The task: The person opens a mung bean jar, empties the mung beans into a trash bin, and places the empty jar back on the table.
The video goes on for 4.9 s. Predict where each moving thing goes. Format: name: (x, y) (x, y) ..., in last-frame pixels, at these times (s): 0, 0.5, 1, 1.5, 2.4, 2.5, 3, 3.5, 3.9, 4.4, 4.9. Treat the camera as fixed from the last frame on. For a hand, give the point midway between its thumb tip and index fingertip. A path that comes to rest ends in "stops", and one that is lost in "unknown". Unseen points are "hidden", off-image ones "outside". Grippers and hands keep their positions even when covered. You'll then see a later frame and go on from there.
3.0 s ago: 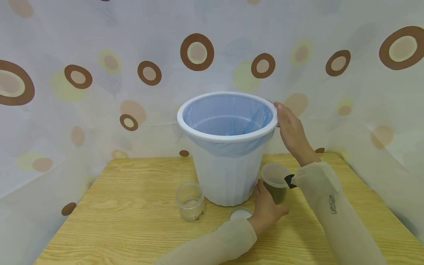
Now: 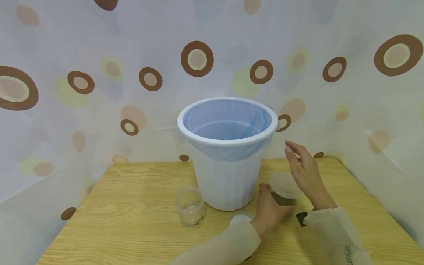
clear mung bean jar: (283, 194) (283, 197) (277, 195) (262, 192) (235, 191) (235, 192) (234, 193) (235, 195) stops
translucent plastic jar lid: (286, 184) (287, 187) (283, 186) (271, 181) (245, 181) (245, 182) (242, 184) (242, 187) stops
left hand: (285, 192) (285, 196) (280, 195) (266, 190) (238, 189) (236, 190) (236, 192) (238, 195) (238, 196) stops
right hand: (289, 144) (286, 144) (282, 144) (276, 148) (246, 172) (244, 175) (240, 179) (237, 183) (238, 185) (238, 188) (239, 189)

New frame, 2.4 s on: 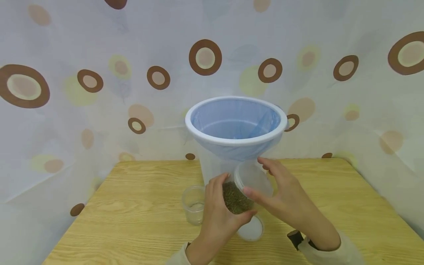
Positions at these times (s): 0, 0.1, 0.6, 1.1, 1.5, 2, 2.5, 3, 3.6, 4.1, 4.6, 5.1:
clear mung bean jar: (243, 191) (243, 192) (242, 193) (243, 195) (243, 196) (244, 197) (243, 198) (240, 194) (240, 195) (241, 198) (240, 200) (237, 194)
translucent plastic jar lid: (254, 181) (254, 182) (251, 185) (251, 187) (251, 189) (251, 190) (251, 191) (248, 187) (248, 190) (249, 192) (250, 192) (246, 186)
left hand: (246, 189) (245, 190) (245, 192) (246, 195) (246, 196) (248, 198) (247, 199) (246, 193) (247, 195) (247, 200) (245, 200) (242, 194)
right hand: (255, 172) (253, 175) (248, 179) (246, 183) (247, 185) (247, 188) (248, 189) (244, 180) (243, 185) (242, 189) (244, 188) (244, 178)

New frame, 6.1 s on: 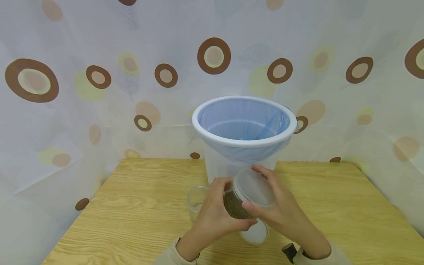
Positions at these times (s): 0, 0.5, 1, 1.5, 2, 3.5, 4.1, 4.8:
clear mung bean jar: (244, 196) (242, 194) (242, 195) (244, 195) (245, 197) (249, 200) (249, 201) (251, 203)
translucent plastic jar lid: (254, 188) (252, 185) (253, 188) (255, 188) (257, 190) (260, 193) (260, 194) (263, 196)
right hand: (252, 182) (253, 180) (253, 184) (253, 180) (254, 180) (258, 184) (256, 186) (258, 191)

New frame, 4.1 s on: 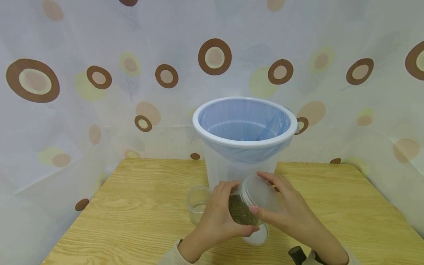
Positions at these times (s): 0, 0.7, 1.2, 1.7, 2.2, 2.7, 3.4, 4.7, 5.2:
translucent plastic jar lid: (261, 195) (263, 197) (265, 202) (267, 203) (267, 202) (270, 196) (286, 195) (299, 180) (298, 184)
right hand: (257, 187) (258, 192) (262, 187) (263, 192) (263, 193) (265, 188) (283, 183) (305, 171) (303, 177)

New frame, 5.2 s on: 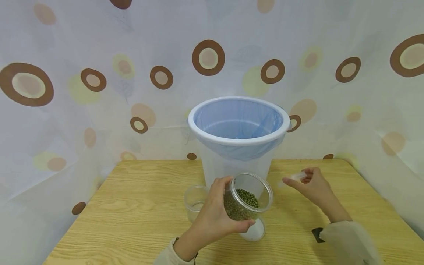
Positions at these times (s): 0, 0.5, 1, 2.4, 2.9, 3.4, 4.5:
clear mung bean jar: (247, 199) (246, 198) (246, 198) (246, 201) (246, 200) (235, 199) (207, 188)
translucent plastic jar lid: (292, 180) (290, 182) (289, 185) (289, 190) (289, 190) (289, 190) (292, 192)
left hand: (249, 198) (247, 197) (246, 197) (248, 199) (248, 199) (239, 198) (213, 185)
right hand: (297, 173) (293, 176) (293, 179) (293, 190) (293, 191) (292, 190) (303, 132)

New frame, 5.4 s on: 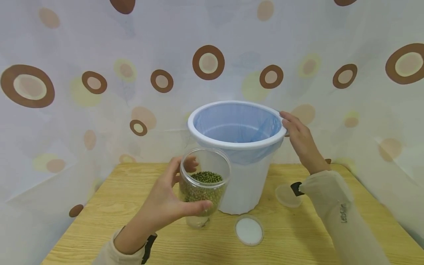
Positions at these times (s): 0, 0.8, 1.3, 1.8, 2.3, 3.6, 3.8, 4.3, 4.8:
clear mung bean jar: (204, 182) (198, 149) (199, 122) (204, 96) (207, 94) (213, 99) (213, 101) stops
left hand: (208, 179) (202, 147) (205, 119) (210, 95) (213, 92) (219, 102) stops

